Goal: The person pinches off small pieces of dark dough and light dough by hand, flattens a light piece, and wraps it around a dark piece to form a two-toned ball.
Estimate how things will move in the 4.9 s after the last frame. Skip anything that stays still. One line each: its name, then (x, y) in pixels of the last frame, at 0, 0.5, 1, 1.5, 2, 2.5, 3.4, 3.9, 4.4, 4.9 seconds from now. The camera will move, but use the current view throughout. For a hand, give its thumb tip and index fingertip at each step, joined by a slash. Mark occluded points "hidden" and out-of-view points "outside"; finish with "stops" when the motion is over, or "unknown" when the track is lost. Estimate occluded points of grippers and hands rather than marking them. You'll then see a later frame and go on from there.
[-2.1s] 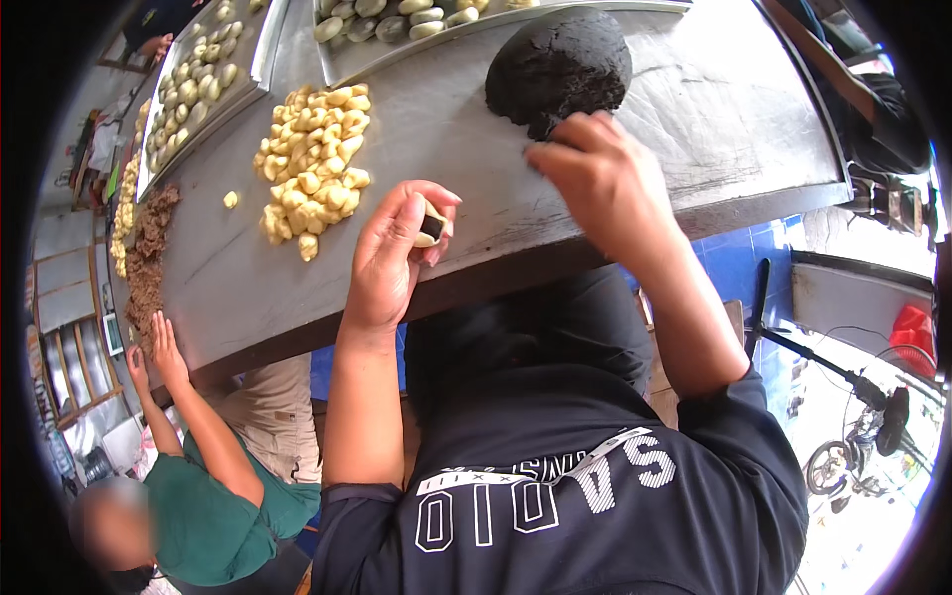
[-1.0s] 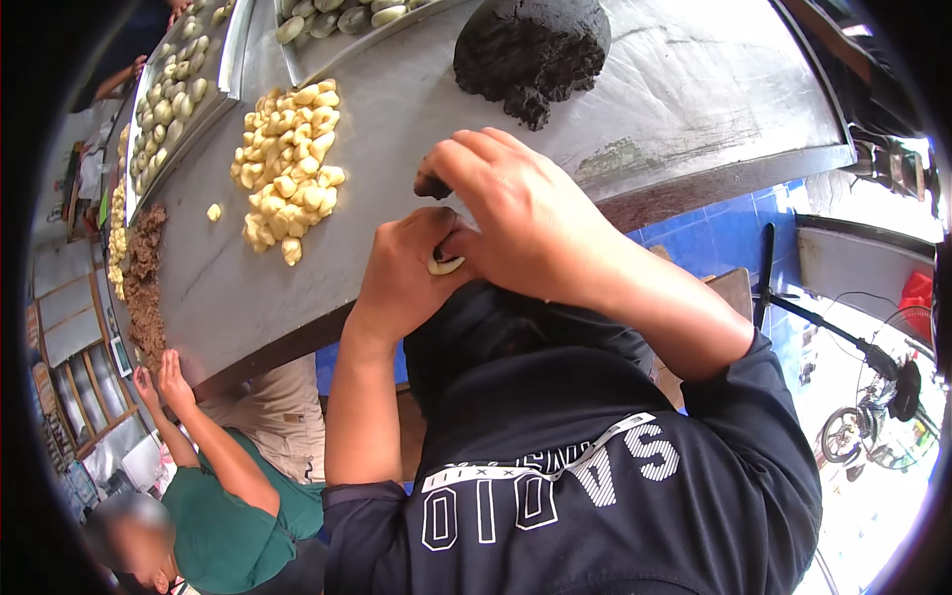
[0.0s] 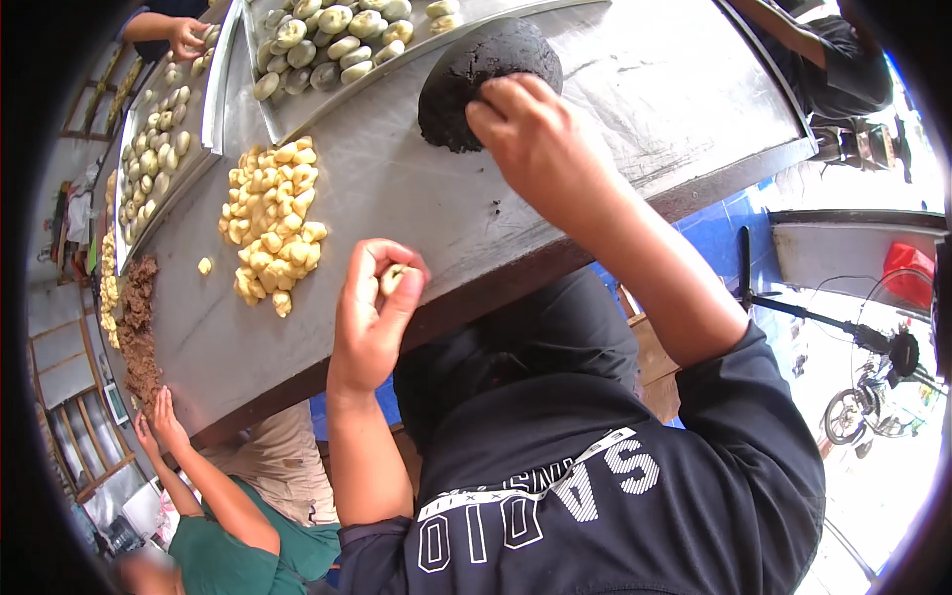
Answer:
light dough piece with dark filling: (394, 280) (420, 265) (416, 270) (409, 283) (405, 284) (387, 255) hidden hidden hidden hidden
light dough piece: (281, 303) (281, 303) (281, 303) (281, 303) (281, 303) (281, 303) (275, 309) (350, 276) (388, 261) (386, 265)
dark dough piece: (491, 171) (501, 168) (503, 188) (502, 196) (495, 200) (512, 177) (520, 197) (524, 180) (508, 173) (522, 186)
left hand: (396, 264)/(412, 282) (425, 272)/(417, 212) (427, 273)/(414, 231) (399, 273)/(392, 271) (385, 255)/(377, 244) (416, 274)/(383, 220) (274, 315)/(263, 304) (364, 286)/(350, 262) (406, 281)/(386, 254) (444, 155)/(423, 170)
right hand: (487, 136)/(494, 135) (522, 159)/(500, 150) (523, 209)/(498, 194) (523, 197)/(511, 191) (520, 206)/(498, 197) (521, 199)/(501, 165) (524, 208)/(514, 184) (536, 188)/(523, 169) (522, 189)/(512, 169) (532, 189)/(531, 153)

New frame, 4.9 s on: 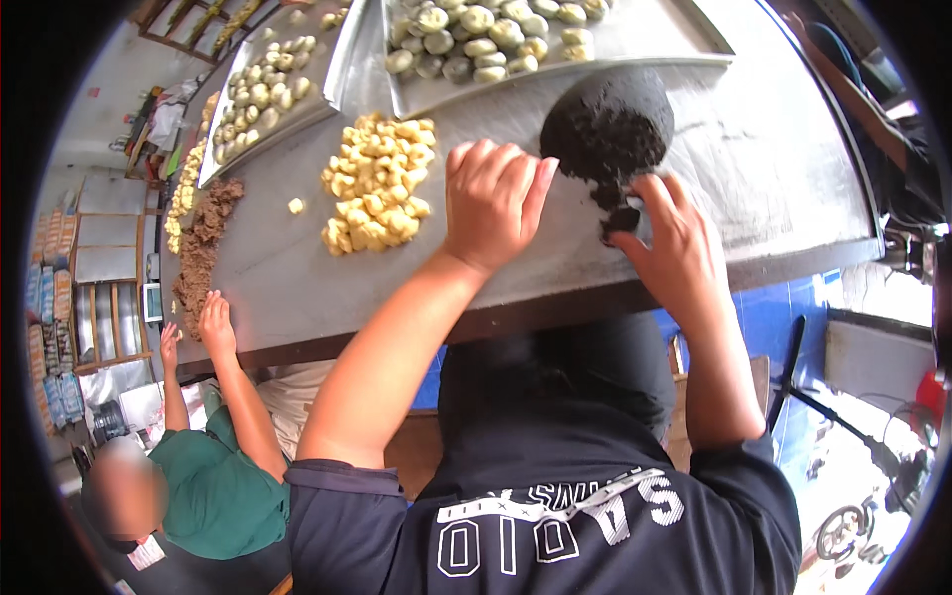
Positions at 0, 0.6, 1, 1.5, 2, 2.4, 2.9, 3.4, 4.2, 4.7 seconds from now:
light dough piece: (480, 256) (478, 260) (482, 250) (484, 260) (484, 286) (470, 259) (483, 262) (456, 250) (502, 295) hidden
dark dough piece: (620, 223) (625, 232) (567, 257) (504, 261) (489, 289) (474, 253) (484, 228) hidden hidden hidden
dark dough piece: hidden hidden hidden hidden hidden hidden hidden hidden (493, 228) (539, 224)
left hand: (559, 174)/(536, 182) (469, 243)/(455, 244) (465, 239)/(460, 220) (522, 273)/(499, 252) (533, 334)/(493, 283) (523, 286)/(500, 257) (467, 214)/(503, 226) (478, 233)/(481, 226) (542, 331)/(503, 288) (511, 275)/(493, 279)
right hand: (628, 228)/(636, 195) (630, 246)/(631, 219) (580, 274)/(569, 249) (525, 279)/(509, 257) (514, 291)/(482, 229) (500, 243)/(495, 193) (617, 179)/(617, 152) (617, 194)/(616, 171) (506, 284)/(487, 219) (552, 241)/(535, 188)

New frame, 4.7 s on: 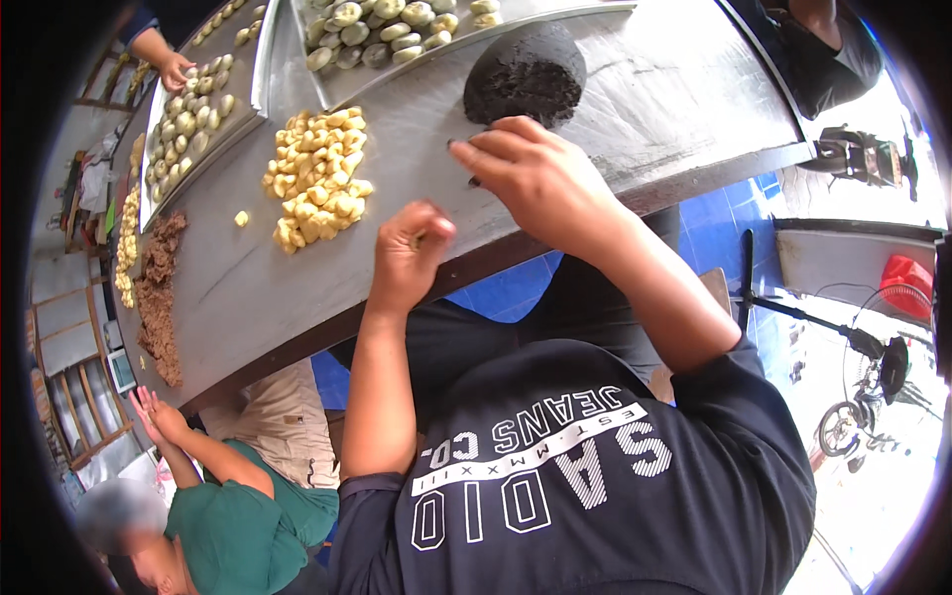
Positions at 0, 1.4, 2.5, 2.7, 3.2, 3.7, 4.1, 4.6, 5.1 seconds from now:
light dough piece: hidden (452, 209) (433, 230) (428, 230) (424, 235) (419, 241) hidden hidden hidden
light dough piece: (241, 219) (241, 219) (241, 219) (241, 219) (241, 219) (241, 219) (259, 224) (289, 233) (444, 216)
dark dough piece: (474, 178) (517, 151) (530, 148) (528, 150) (521, 159) (513, 169) (543, 150) (564, 164) (538, 141)
left hand: (459, 229)/(443, 238) (453, 213)/(453, 163) (431, 230)/(418, 218) (432, 232)/(417, 223) (436, 188)/(425, 188) (419, 230)/(402, 212) (247, 226)/(233, 218) (288, 241)/(282, 224) (441, 221)/(439, 200)
right hand: (489, 191)/(464, 148) (543, 161)/(520, 152) (557, 170)/(536, 151) (540, 160)/(519, 145) (520, 155)/(515, 153) (526, 194)/(505, 169) (563, 165)/(545, 141) (562, 182)/(549, 165) (551, 151)/(548, 134)

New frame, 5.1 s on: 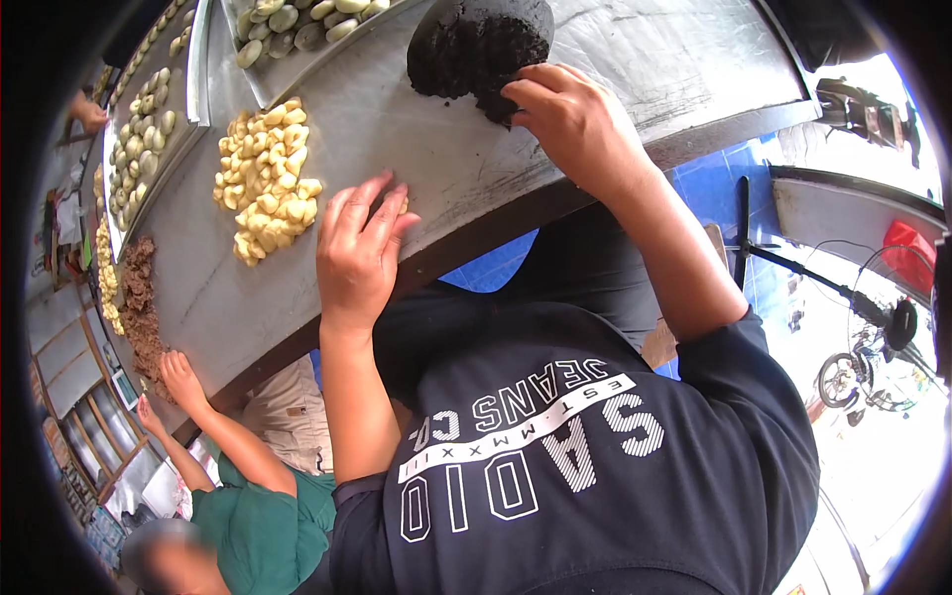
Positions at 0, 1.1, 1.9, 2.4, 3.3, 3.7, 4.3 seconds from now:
light dough piece: (402, 205) (384, 212) (387, 213) (388, 214) (392, 155) (393, 199) (413, 236)
dark dough piece: (501, 107) (494, 141) (484, 118) (503, 139) (409, 165) (400, 214) (412, 236)
left hand: (401, 209)/(395, 188) (394, 223)/(379, 197) (455, 130)/(433, 150) (372, 215)/(363, 214) (366, 183)/(363, 146) (429, 206)/(408, 191) (475, 251)/(429, 221)
right hand: (519, 116)/(513, 97) (515, 149)/(501, 124) (495, 138)/(497, 130) (527, 128)/(490, 93) (430, 188)/(407, 166) (434, 240)/(418, 228) (424, 216)/(387, 175)

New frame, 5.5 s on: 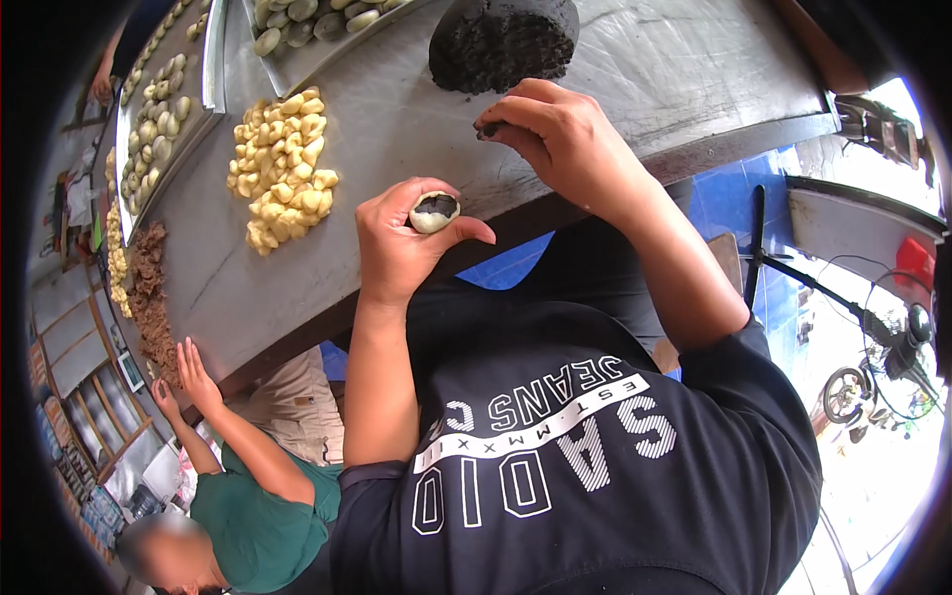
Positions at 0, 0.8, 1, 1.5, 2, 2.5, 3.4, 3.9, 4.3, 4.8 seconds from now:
light dough piece: (433, 213) (410, 223) (417, 219) (419, 207) (420, 196) (422, 220) (414, 215) (414, 219) (414, 223) hidden
dark dough piece: (436, 205) (413, 219) hidden hidden hidden hidden hidden hidden hidden hidden
dark dough piece: (489, 129) (487, 118) (487, 116) (485, 110) (487, 120) (499, 115) (478, 137) (492, 146) (522, 135) (445, 182)
left hand: (485, 230)/(448, 204) (470, 222)/(437, 223) (431, 206)/(416, 218) (398, 194)/(419, 207) (421, 189)/(410, 138) (423, 214)/(408, 171) (420, 217)/(405, 213) (410, 170)/(404, 167) (407, 202)/(395, 197) (266, 244)/(234, 229)
right hand: (500, 139)/(484, 122) (510, 146)/(491, 126) (439, 119)/(434, 103) (498, 140)/(494, 126) (509, 126)/(507, 119) (509, 132)/(492, 108) (500, 159)/(490, 150) (509, 150)/(493, 140) (525, 168)/(499, 137) (480, 202)/(447, 189)

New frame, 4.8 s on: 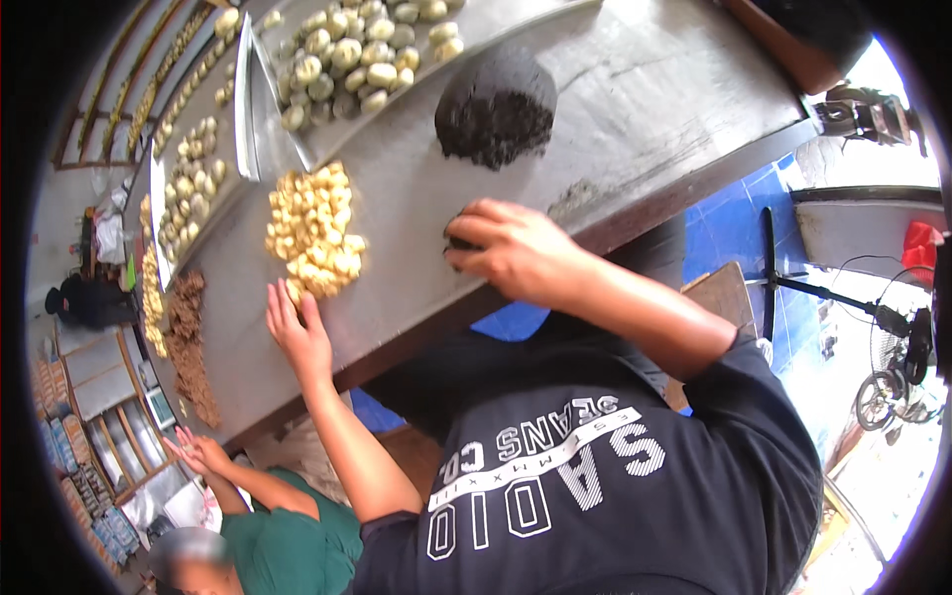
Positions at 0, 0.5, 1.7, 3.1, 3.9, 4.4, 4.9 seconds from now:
light dough piece: (295, 293) (288, 289) (291, 305) (416, 253) (415, 253) (414, 253) (409, 259)
dark dough piece: (461, 242) (506, 195) (482, 192) (504, 186) (488, 178) (490, 179) (481, 182)
left hand: (305, 294)/(275, 280) (288, 292)/(275, 285) (266, 299)/(262, 290) (430, 259)/(419, 244) (432, 263)/(418, 255) (429, 260)/(411, 246) (416, 251)/(402, 244)
right hand: (492, 259)/(463, 249) (520, 217)/(500, 192) (485, 210)/(489, 193) (502, 217)/(511, 202) (499, 216)/(507, 208) (507, 216)/(513, 204) (498, 217)/(500, 199)

